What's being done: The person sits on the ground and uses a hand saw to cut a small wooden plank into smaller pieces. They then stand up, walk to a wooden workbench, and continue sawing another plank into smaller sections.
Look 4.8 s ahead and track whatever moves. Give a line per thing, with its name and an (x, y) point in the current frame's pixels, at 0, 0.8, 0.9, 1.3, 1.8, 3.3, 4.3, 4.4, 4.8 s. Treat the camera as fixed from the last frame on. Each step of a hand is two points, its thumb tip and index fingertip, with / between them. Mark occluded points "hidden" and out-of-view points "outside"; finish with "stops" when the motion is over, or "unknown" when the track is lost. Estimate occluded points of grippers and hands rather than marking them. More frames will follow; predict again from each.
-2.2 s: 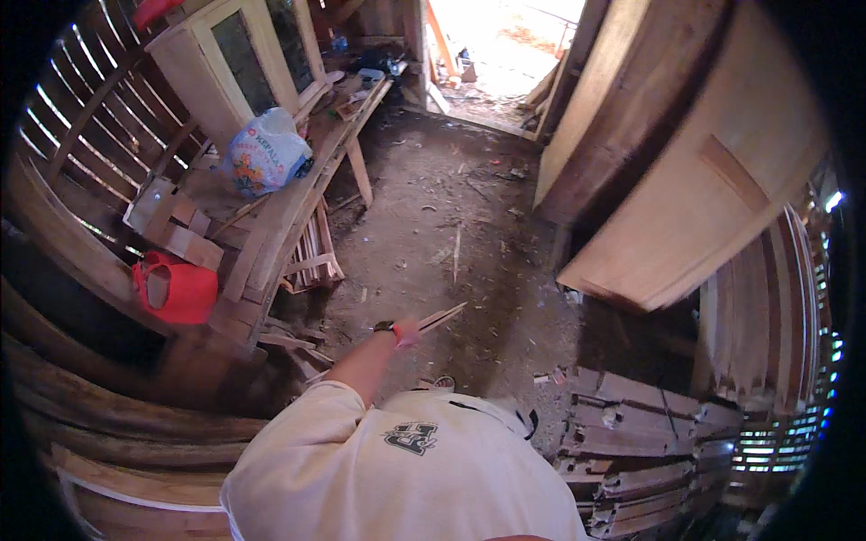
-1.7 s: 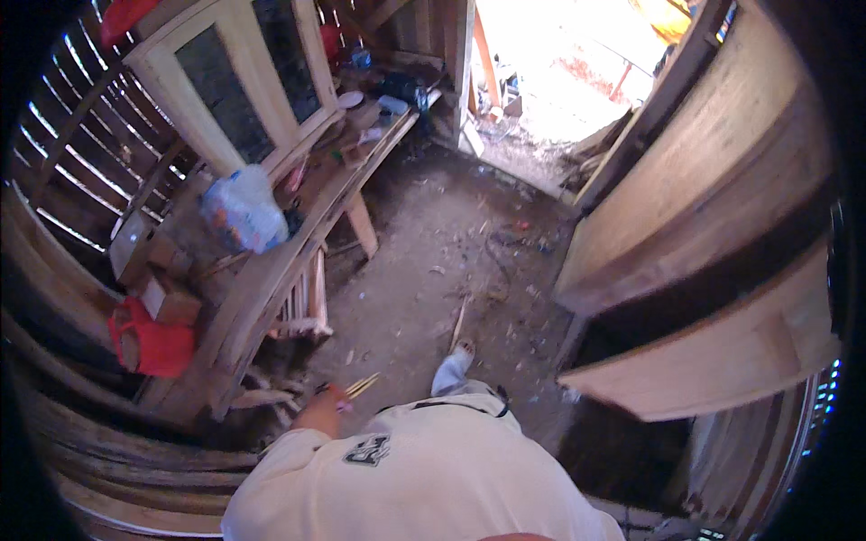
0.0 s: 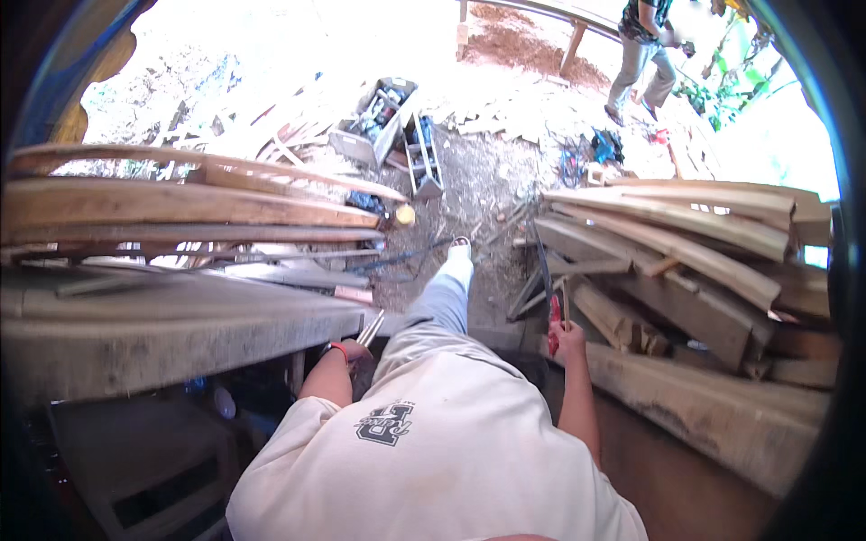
hand saw with red handle: (549, 291) (573, 132) (563, 110) (530, 33) (511, 2) outside outside stops
bundle of thin wooden slats: (365, 338) (405, 146) (393, 152) (395, 128) (384, 72) (389, 16) outside outside outside
short pale wooden slat: (566, 308) (586, 148) (576, 119) (547, 40) (513, 5) outside outside outside outside
left hand: (372, 358)/(364, 360) (411, 160)/(405, 163) (401, 167)/(393, 170) (406, 134)/(400, 142) (388, 76)/(380, 82) (390, 17)/(383, 17) outside outside outside
right hand: (553, 323)/(553, 328) (575, 151)/(573, 157) (567, 124)/(566, 131) (539, 49)/(538, 53) (510, 15)/(516, 18) (463, 2)/(466, 2) outside outside outside/(477, 1)

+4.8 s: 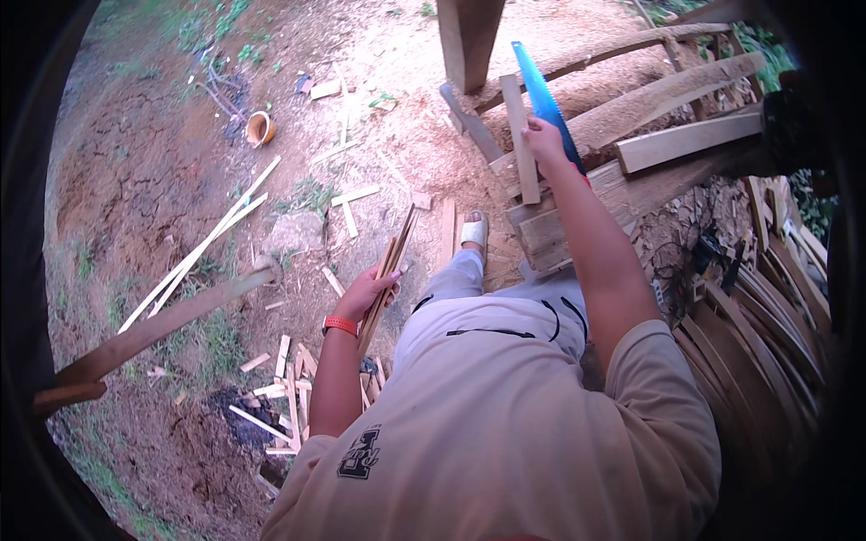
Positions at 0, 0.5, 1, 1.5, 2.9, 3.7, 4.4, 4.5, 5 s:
hand saw with red handle: (548, 112) (548, 112) (548, 112) (548, 112) (548, 112) (561, 138) (649, 265) (651, 282) (644, 298)
bundle of thin wooden slats: (384, 281) (390, 253) (423, 210) (448, 203) (487, 111) (482, 109) (512, 105) (521, 102) (534, 109)
orange-brown wooden slat: hidden (378, 246) (415, 200) (447, 203) (598, 315) (540, 210) (589, 354) (585, 365) (566, 377)
left hand: (396, 273)/(398, 278) (392, 226)/(410, 234) (430, 160)/(431, 159) (472, 171)/(466, 171) (500, 80)/(491, 74) (498, 79)/(488, 80) (507, 66)/(504, 65) (510, 60)/(508, 61) (508, 74)/(502, 75)
right hand: (520, 130)/(521, 121) (464, 208)/(463, 204) (415, 254)/(416, 241) (421, 230)/(432, 227) (569, 324)/(580, 314) (551, 228)/(560, 203) (576, 366)/(585, 353) (571, 372)/(579, 360) (562, 375)/(566, 363)

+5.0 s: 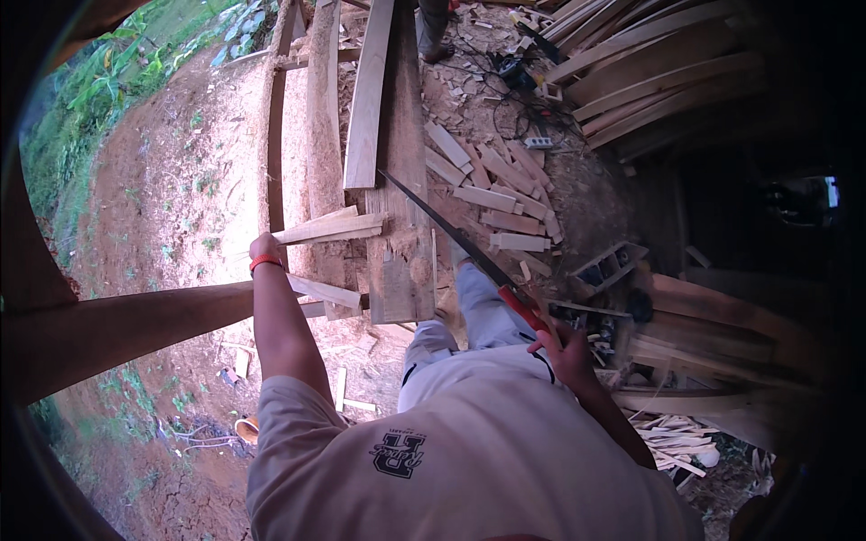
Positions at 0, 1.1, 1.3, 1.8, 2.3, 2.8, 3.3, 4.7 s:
hand saw with red handle: (476, 257) (555, 271) (563, 273) (594, 336) (595, 368) (547, 316) (487, 295) (482, 314)
orange-brown wooden slat: (547, 329) (565, 233) (576, 220) (432, 242) (386, 273) stops
left hand: (272, 238)/(273, 241) (584, 232)/(579, 204) (586, 221)/(583, 184) (457, 245)/(451, 228) (417, 274)/(418, 247) (438, 262)/(440, 236) (445, 271)/(444, 250) (439, 275)/(437, 257)
right hand: (541, 333)/(535, 321) (535, 281)/(530, 256) (543, 300)/(542, 286) (594, 349)/(593, 354) (622, 380)/(622, 382) (565, 360)/(563, 362) (502, 343)/(500, 349) (468, 350)/(483, 320)

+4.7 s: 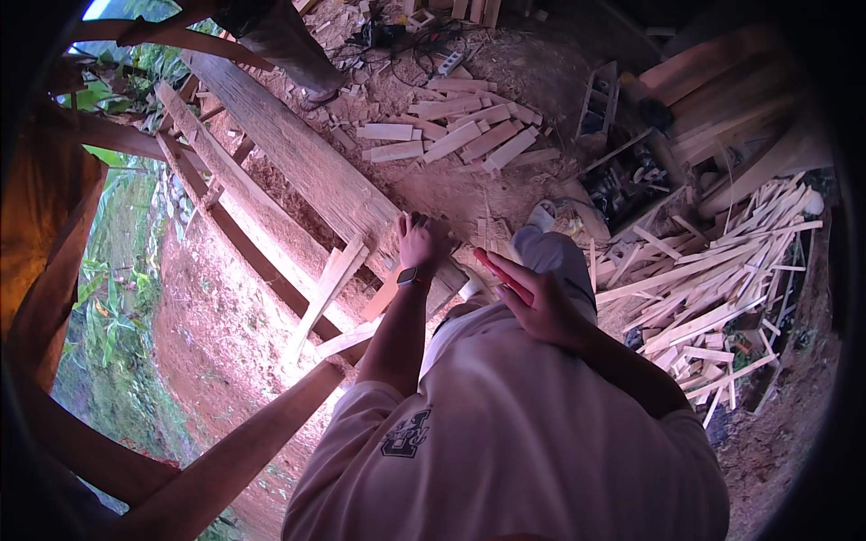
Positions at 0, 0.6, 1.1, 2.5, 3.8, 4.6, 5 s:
hand saw with red handle: (474, 252) (464, 248) (472, 257) (447, 225) (452, 234) (480, 258) (484, 258)
right hand: (499, 288)/(490, 252) (486, 284)/(477, 248) (500, 294)/(489, 261) (472, 262)/(462, 233) (477, 274)/(469, 240) (508, 297)/(497, 260) (515, 294)/(503, 259)

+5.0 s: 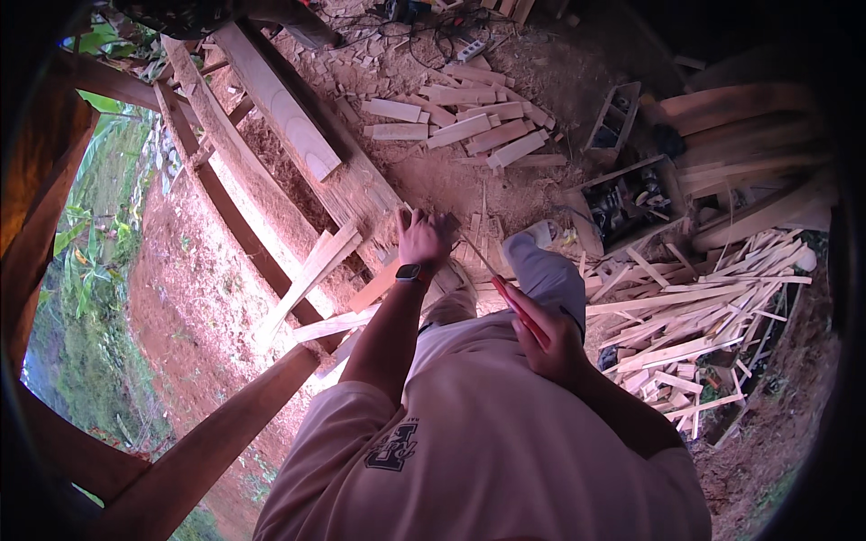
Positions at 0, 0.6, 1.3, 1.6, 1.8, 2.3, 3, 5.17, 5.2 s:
hand saw with red handle: (490, 269) (478, 252) (460, 219) (496, 267) (458, 217) (453, 223) (473, 254) (493, 261) (494, 262)
right hand: (515, 312)/(510, 275) (500, 293)/(495, 257) (483, 261)/(479, 232) (522, 308)/(516, 273) (483, 259)/(478, 230) (467, 257)/(463, 228) (483, 286)/(481, 254) (527, 307)/(526, 268) (530, 309)/(529, 270)

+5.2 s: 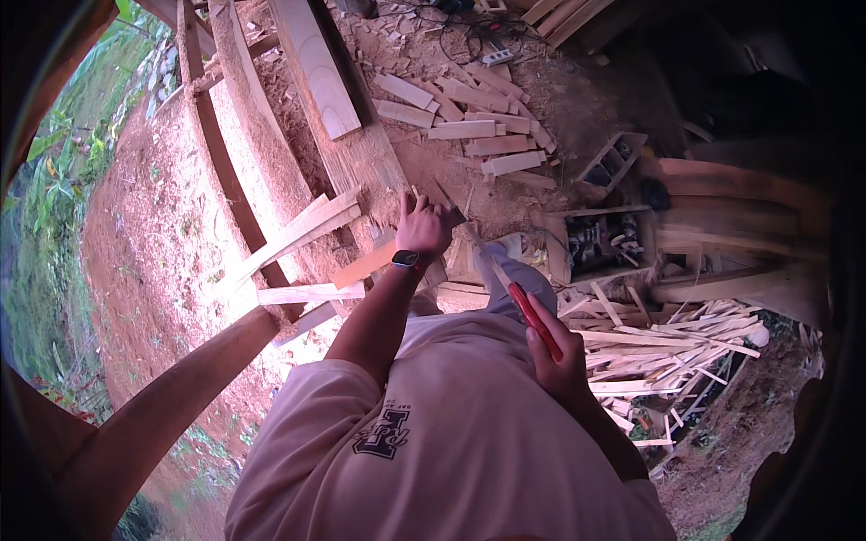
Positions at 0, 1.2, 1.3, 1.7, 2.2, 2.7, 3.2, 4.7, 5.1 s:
hand saw with red handle: (498, 269) (473, 220) (462, 200) (496, 263) (493, 255) (464, 213) (472, 231) (504, 278) (475, 227)
right hand: (522, 321)/(529, 284) (498, 266)/(500, 237) (485, 242)/(486, 217) (531, 313)/(531, 280) (522, 319)/(525, 286) (472, 253)/(477, 223) (476, 282)/(485, 247) (514, 340)/(524, 301) (483, 276)/(490, 241)

